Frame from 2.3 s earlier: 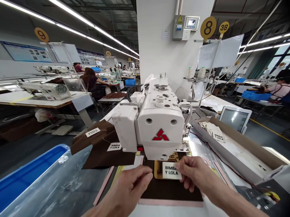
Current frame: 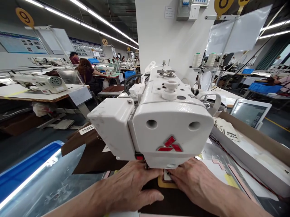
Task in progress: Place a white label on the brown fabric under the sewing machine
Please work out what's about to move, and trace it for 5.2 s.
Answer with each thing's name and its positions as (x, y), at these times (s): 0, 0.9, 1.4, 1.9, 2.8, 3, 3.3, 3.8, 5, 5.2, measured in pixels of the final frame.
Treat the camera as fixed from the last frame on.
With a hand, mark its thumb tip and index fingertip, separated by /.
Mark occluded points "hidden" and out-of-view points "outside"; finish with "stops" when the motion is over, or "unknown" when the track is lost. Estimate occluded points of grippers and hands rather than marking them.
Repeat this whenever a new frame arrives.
white BIMBA Y LOLA label: (169, 175) (168, 176) (168, 174) (169, 175) (169, 175) (169, 175) (169, 175) (168, 175) (167, 170) (165, 170)
left hand: (157, 199)/(165, 180) (157, 205)/(167, 180) (160, 205)/(169, 182) (153, 203)/(164, 183) (142, 198)/(153, 181) (142, 198)/(154, 181) (142, 199)/(154, 181) (141, 197)/(154, 180) (149, 186)/(157, 172) (149, 181)/(153, 174)
right hand: (174, 174)/(171, 178) (174, 183)/(168, 180) (174, 198)/(166, 180) (173, 203)/(164, 180) (172, 201)/(166, 182) (171, 200)/(165, 179) (172, 200)/(165, 180) (171, 200)/(164, 181) (172, 183)/(166, 173) (172, 179)/(169, 173)

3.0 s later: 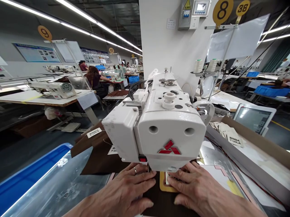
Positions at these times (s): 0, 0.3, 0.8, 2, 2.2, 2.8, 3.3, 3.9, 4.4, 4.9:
white BIMBA Y LOLA label: (170, 178) (171, 178) (170, 179) (169, 173) (167, 174) (163, 176) (159, 178) (158, 177) (162, 178) (163, 177)
left hand: (144, 201)/(156, 184) (144, 201)/(156, 184) (144, 200)/(156, 184) (151, 189)/(159, 176) (151, 184)/(155, 177) (151, 185)/(158, 172) (126, 202)/(137, 187) (151, 200)/(155, 190) (159, 204)/(168, 182) (158, 205)/(168, 184)
right hand: (173, 204)/(167, 183) (173, 204)/(167, 184) (173, 204)/(166, 185) (174, 187)/(168, 177) (173, 183)/(171, 177) (174, 185)/(171, 178) (180, 209)/(171, 185) (169, 213)/(162, 187) (172, 212)/(168, 191) outside/(164, 192)

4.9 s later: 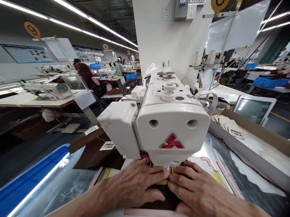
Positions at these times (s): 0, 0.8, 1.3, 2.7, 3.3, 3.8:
white BIMBA Y LOLA label: (165, 171) (163, 172) (162, 172) hidden hidden (174, 170)
left hand: (162, 198)/(171, 178) (161, 198)/(171, 177) (155, 198)/(168, 176) (157, 181)/(168, 166) (156, 181)/(165, 165) (145, 205)/(157, 179)
right hand: (174, 209)/(167, 186) (200, 202)/(194, 185) (197, 195)/(190, 181) (196, 192)/(189, 173) (197, 194)/(190, 174) (204, 192)/(195, 180)

